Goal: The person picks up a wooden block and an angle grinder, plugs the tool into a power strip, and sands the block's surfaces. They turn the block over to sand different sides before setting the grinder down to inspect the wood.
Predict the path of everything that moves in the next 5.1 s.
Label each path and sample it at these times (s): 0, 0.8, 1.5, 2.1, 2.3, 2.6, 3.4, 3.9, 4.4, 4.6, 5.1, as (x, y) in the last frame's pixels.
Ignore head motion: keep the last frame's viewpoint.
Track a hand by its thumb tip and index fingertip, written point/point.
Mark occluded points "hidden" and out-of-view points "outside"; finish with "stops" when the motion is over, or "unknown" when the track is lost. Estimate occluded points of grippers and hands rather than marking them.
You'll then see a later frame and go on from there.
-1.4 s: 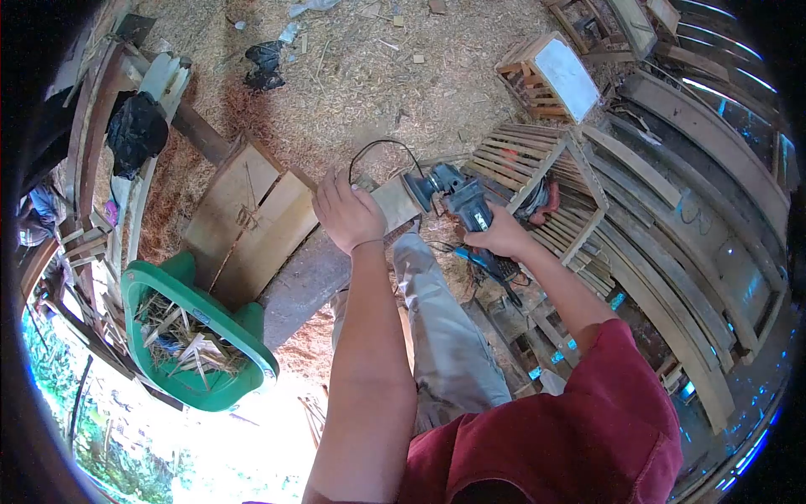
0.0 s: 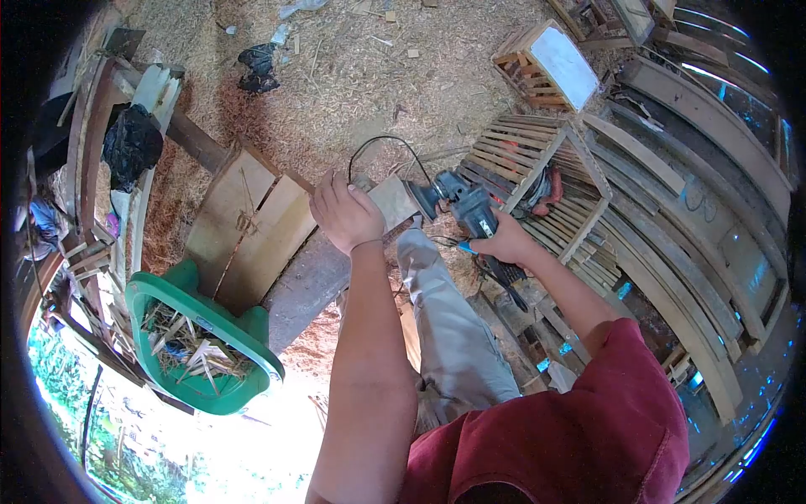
black angle grinder: (475, 210) (458, 176) (514, 248) (508, 253) (506, 254) (500, 252) (496, 247) (506, 249) (489, 235) (480, 237) (477, 238)
small wooden block: (387, 205) (387, 206) (410, 232) (399, 234) (397, 242) (395, 238) (374, 231) (389, 219) stops
left hand: (354, 187)/(340, 173) (354, 188)/(339, 171) (426, 239)/(402, 185) (410, 242)/(390, 190) (397, 236)/(382, 185) (388, 245)/(356, 193) (348, 221)/(322, 204) (360, 188)/(337, 169) (360, 185)/(344, 171) stops
right hand: (471, 246)/(476, 227) (454, 212)/(461, 193) (494, 272)/(502, 257) (490, 274)/(497, 264) (487, 277)/(495, 266) (481, 275)/(489, 264) (480, 282)/(490, 255) (492, 283)/(500, 250) (475, 270)/(483, 252) (471, 273)/(476, 254) (472, 275)/(476, 250)

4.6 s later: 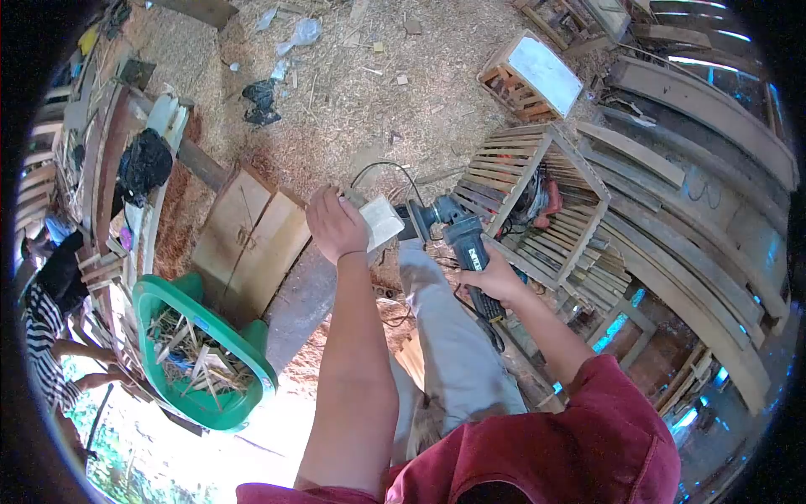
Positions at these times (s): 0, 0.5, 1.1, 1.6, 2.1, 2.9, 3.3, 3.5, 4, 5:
black angle grinder: (465, 241) (463, 243) (468, 248) (466, 247) (467, 245) (462, 235) (460, 229) (457, 225) stops
right hand: (457, 277)/(462, 259) (460, 280)/(463, 255) (462, 285)/(464, 258) (461, 283)/(466, 259) (462, 282)/(467, 260) (458, 272)/(465, 249) (455, 267)/(462, 244) (450, 263)/(458, 238) stops

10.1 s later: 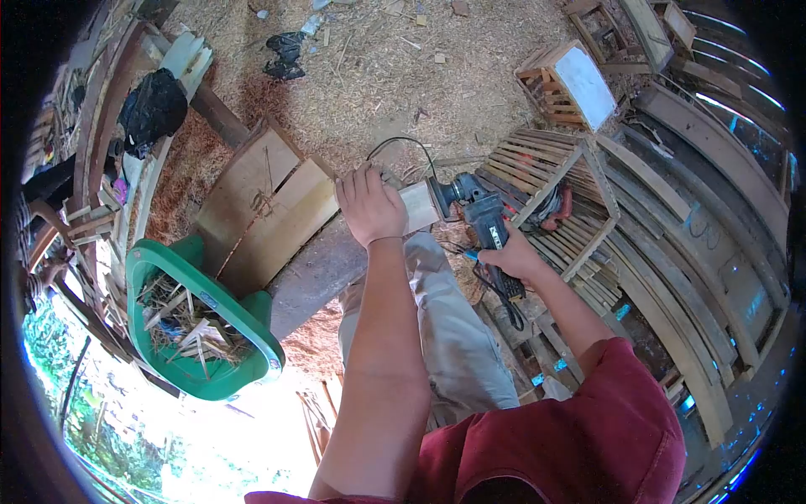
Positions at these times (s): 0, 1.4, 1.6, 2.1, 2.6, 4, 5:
black angle grinder: (486, 219) (518, 258) (515, 256) (508, 255) (507, 254) (491, 221) (487, 214)
small wooden block: (412, 208) (400, 221) (407, 230) (417, 228) (427, 235) (417, 205) (417, 204)
left hand: (386, 184)/(377, 169) (412, 239)/(385, 185) (416, 248)/(382, 195) (423, 250)/(409, 210) (435, 240)/(390, 186) (398, 171)/(381, 152) (396, 177)/(389, 164)
right hand: (479, 256)/(489, 229) (503, 283)/(511, 271) (500, 283)/(506, 271) (493, 280)/(500, 266) (491, 280)/(497, 266) (486, 257)/(489, 234) (489, 249)/(495, 222)

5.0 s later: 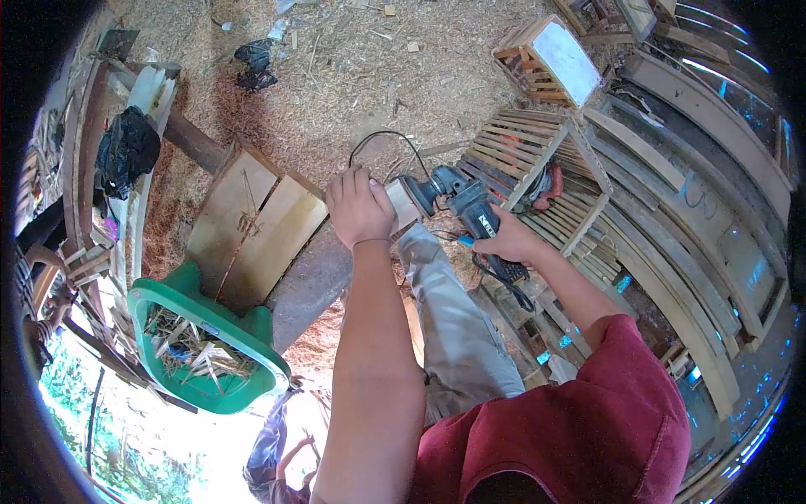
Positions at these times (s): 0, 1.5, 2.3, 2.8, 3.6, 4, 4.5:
right hand: (478, 244)/(482, 214) (468, 248)/(475, 216) (469, 248)/(471, 224) (467, 248)/(473, 222) (470, 251)/(475, 224) (473, 257)/(478, 233) (472, 258)/(478, 235)

